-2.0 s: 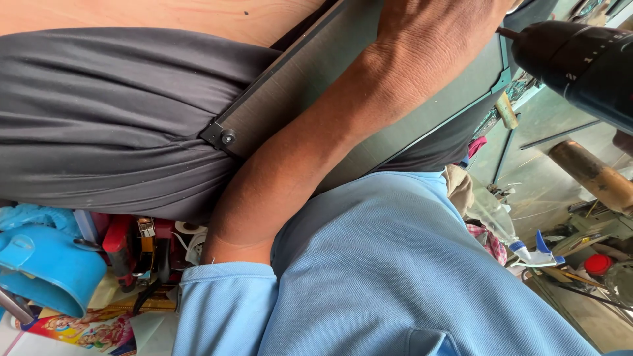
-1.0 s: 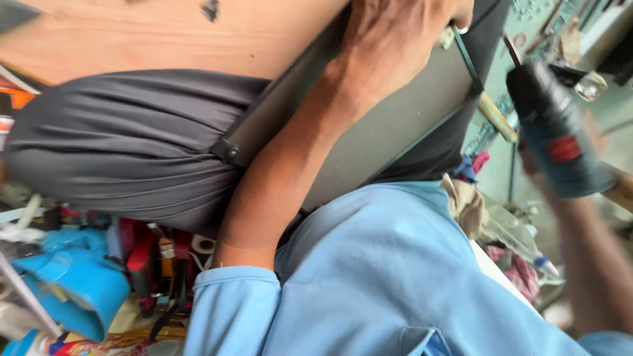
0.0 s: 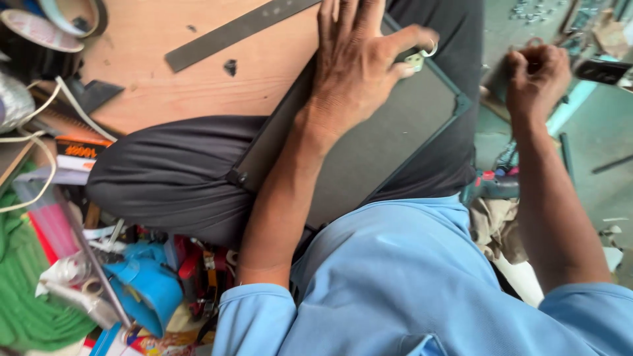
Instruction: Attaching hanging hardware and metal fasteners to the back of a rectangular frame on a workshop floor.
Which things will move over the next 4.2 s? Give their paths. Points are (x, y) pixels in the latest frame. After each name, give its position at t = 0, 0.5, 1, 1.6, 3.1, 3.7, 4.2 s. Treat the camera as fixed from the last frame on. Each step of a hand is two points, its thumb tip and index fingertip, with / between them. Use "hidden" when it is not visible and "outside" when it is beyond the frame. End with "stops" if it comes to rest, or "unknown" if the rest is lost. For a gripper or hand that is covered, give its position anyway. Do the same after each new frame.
wooden-handled hammer: (494, 105) (494, 105) (494, 105) (494, 105) (449, 56) (453, 75) (445, 83)
black rectangular picture frame: (356, 124) (343, 119) (338, 119) (325, 110) (365, 121) stops
metal ring hanger: (419, 57) (411, 45) (411, 45) (407, 40) (426, 56) (431, 73) (426, 82)
left hand: (412, 70)/(420, 46) (400, 75)/(403, 15) (402, 73)/(397, 19) (394, 54)/(402, 45) (416, 61)/(418, 51) (421, 76)/(429, 66) (418, 79)/(420, 72)
right hand: (517, 61)/(525, 61) (505, 26)/(512, 18) (424, 46)/(433, 45) (404, 48)/(404, 48) (445, 83)/(450, 62) (440, 93)/(441, 76) (439, 98)/(439, 75)

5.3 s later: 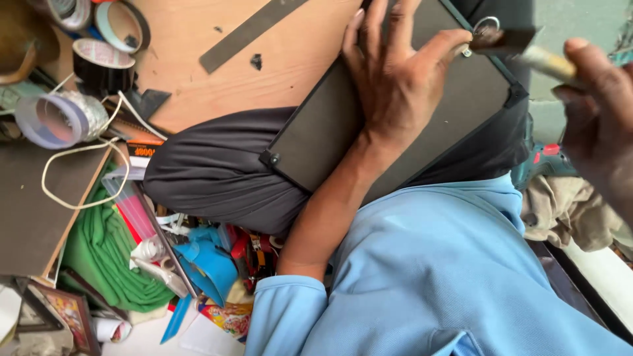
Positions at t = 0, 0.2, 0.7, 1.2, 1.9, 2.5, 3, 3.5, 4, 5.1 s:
wooden-handled hammer: (534, 54) (558, 54) outside (581, 87) hidden hidden hidden hidden hidden hidden
black rectangular picture frame: (396, 109) (393, 109) (394, 109) (407, 132) (406, 108) (408, 103) (399, 83) (414, 87) (406, 86) (395, 88)
metal ring hanger: (477, 38) (475, 39) (495, 39) (509, 42) hidden hidden hidden hidden hidden hidden
left hand: (457, 53)/(464, 39) (457, 43)/(462, 30) (469, 49)/(479, 42) (479, 39)/(494, 37) (494, 30)/(497, 16) (494, 21)/(491, 10) (237, 156)/(128, 165) (371, 260)/(327, 264) (451, 47)/(425, 68) (444, 47)/(415, 70)
right hand: (577, 105)/(582, 56) (570, 106)/(572, 62) (632, 82)/outside (584, 70)/(595, 58) (510, 14)/(519, 13) (520, 6)/(521, 4) outside/(506, 3) outside outside outside

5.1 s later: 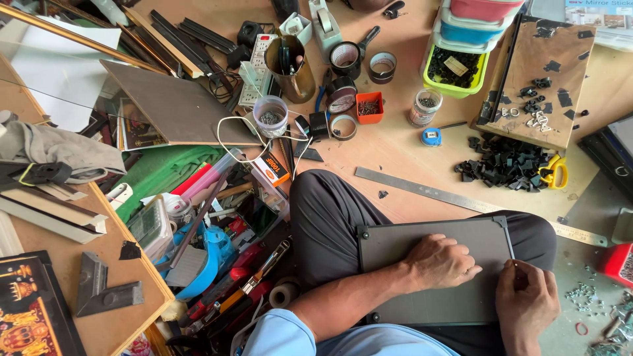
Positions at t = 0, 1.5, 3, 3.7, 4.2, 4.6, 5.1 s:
left hand: (478, 272)/(455, 270) (437, 58)/(426, 31) (498, 274)/(498, 225) (496, 271)/(495, 225) (493, 276)/(489, 270) (493, 268)/(489, 264) (497, 265)/(489, 261)
right hand: (510, 265)/(512, 270) (519, 281)/(521, 282) (518, 284)/(520, 285) (509, 274)/(511, 278) (502, 277)/(505, 278) (504, 276)/(506, 280) (515, 280)/(514, 288)

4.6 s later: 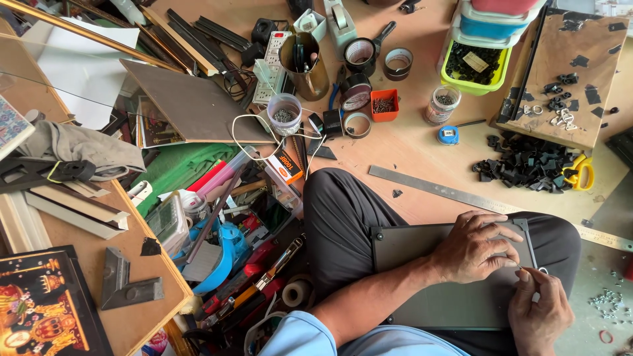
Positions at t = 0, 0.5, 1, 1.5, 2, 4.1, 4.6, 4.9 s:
metal ring hanger: (538, 272) (543, 270) (538, 265) (523, 268) (525, 267) (529, 275) stops
left hand: (513, 266)/(509, 262) (518, 263)/(508, 258) (508, 259)/(472, 204) (501, 248)/(470, 257) (507, 256)/(483, 256) (516, 272)/(511, 251) (513, 291)/(525, 252) (510, 293)/(525, 257)
right hand: (524, 274)/(526, 278) (537, 279)/(535, 287) (526, 272)/(530, 276) (517, 269)/(522, 280) (525, 269)/(531, 276) (588, 352)/outside (602, 348)/(603, 352) (599, 338)/(609, 338)

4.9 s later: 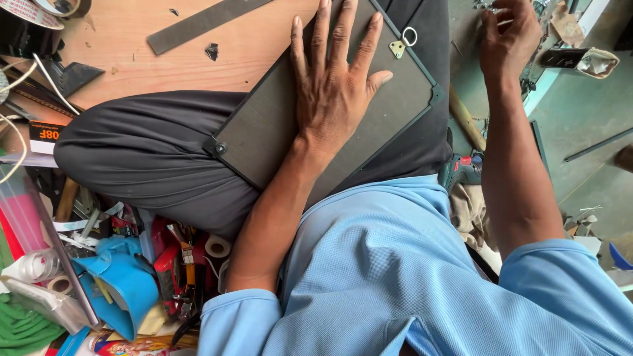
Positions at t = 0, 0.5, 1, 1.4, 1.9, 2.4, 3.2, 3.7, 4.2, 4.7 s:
black rectangular picture frame: (331, 109) (324, 108) (319, 109) (318, 107) (312, 101) (323, 112) (324, 122) (325, 118) (320, 112) (320, 111)
left hand: (391, 72)/(380, 16) (390, 76)/(374, 14) (388, 78)/(370, 12) (390, 76)/(372, 11) (385, 79)/(369, 13) (385, 79)/(368, 17) (389, 88)/(370, 26) (389, 85)/(371, 22) (397, 90)/(373, 18) (394, 83)/(370, 12)
right hand: (490, 14)/(499, 5) (491, 5)/(486, 5) (430, 36)/(437, 40) (398, 38)/(404, 41) (392, 51)/(395, 46) (390, 41)/(392, 36) (394, 44)/(397, 37) (396, 40)/(400, 33) (396, 36)/(401, 25) (398, 30)/(406, 27)

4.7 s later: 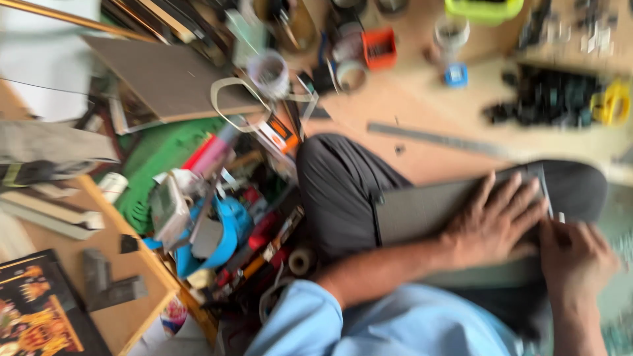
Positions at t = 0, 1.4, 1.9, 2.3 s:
right hand: (548, 224)/(556, 227) (551, 226)/(555, 228) (559, 234)/(567, 239) (548, 228)/(550, 233)

